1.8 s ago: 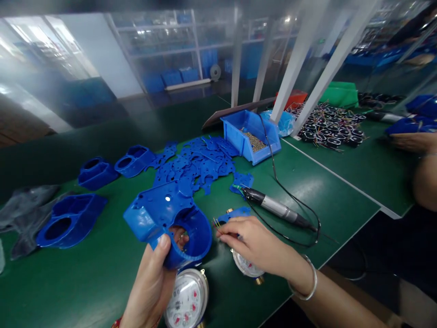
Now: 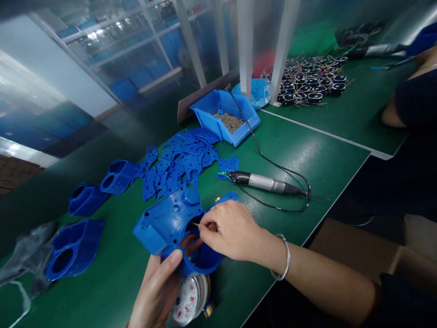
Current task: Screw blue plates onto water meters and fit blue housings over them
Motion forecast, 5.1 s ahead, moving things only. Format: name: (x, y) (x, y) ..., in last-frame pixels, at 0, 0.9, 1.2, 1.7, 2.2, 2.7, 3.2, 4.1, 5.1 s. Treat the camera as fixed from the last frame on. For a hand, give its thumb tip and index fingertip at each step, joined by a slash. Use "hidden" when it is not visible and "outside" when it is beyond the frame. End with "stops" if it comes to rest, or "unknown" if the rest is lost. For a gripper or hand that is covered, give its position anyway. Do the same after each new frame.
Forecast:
blue plastic meter housing: (175, 231) (203, 225) (207, 234) (207, 231) (208, 234) (227, 225) (227, 222) (237, 223) (234, 225)
right hand: (204, 228)/(204, 237) (223, 207)/(208, 193) (217, 218)/(206, 199) (220, 205)/(209, 199) (207, 230)/(216, 192) (227, 196)/(220, 185) (230, 187)/(226, 186) (239, 187)/(239, 191) (235, 200)/(234, 195)

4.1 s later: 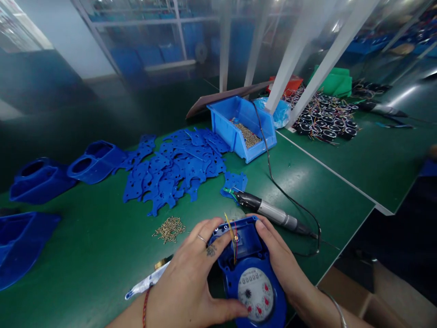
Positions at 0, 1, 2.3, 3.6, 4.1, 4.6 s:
blue plastic meter housing: (249, 266) (246, 270) (244, 274) hidden hidden (296, 176)
blue plastic meter housing: (22, 244) (22, 244) (22, 244) (22, 244) (22, 244) (23, 231)
left hand: (244, 315)/(236, 233) (230, 268)/(244, 264) (229, 233)/(246, 232) outside outside (48, 235)/(18, 244)
right hand: (257, 219)/(249, 219) (251, 237)/(244, 224) (259, 287)/(253, 247) unknown

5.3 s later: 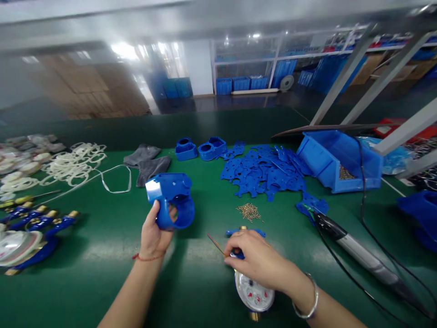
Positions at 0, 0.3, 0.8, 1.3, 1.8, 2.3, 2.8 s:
blue plastic meter housing: (171, 199) (184, 223) (186, 236) (190, 246) (184, 257) (177, 258) (178, 258)
left hand: (162, 197)/(174, 193) (163, 221)/(188, 206) (166, 232)/(187, 221) (178, 239)/(195, 232) (176, 256)/(196, 248) (179, 261)/(192, 239) (178, 262)/(197, 249)
right hand: (227, 262)/(226, 262) (227, 255)/(224, 263) (232, 256)/(230, 245) (239, 250)/(223, 242) (229, 261)/(224, 268) (223, 259)/(226, 274) (227, 257)/(228, 271)

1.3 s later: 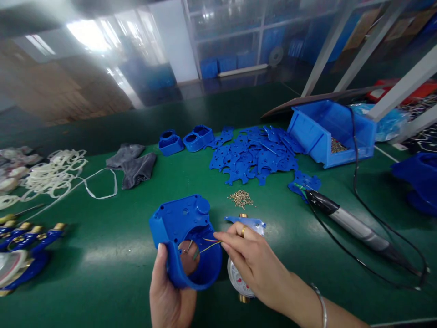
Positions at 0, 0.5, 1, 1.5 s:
blue plastic meter housing: (186, 240) (183, 252) stops
left hand: (162, 239)/(181, 228) (158, 259)/(182, 245) (159, 264)/(177, 237) (159, 264)/(182, 246)
right hand: (226, 242)/(210, 236) (216, 255)/(212, 261) (209, 254)/(215, 267) (213, 251)/(216, 264)

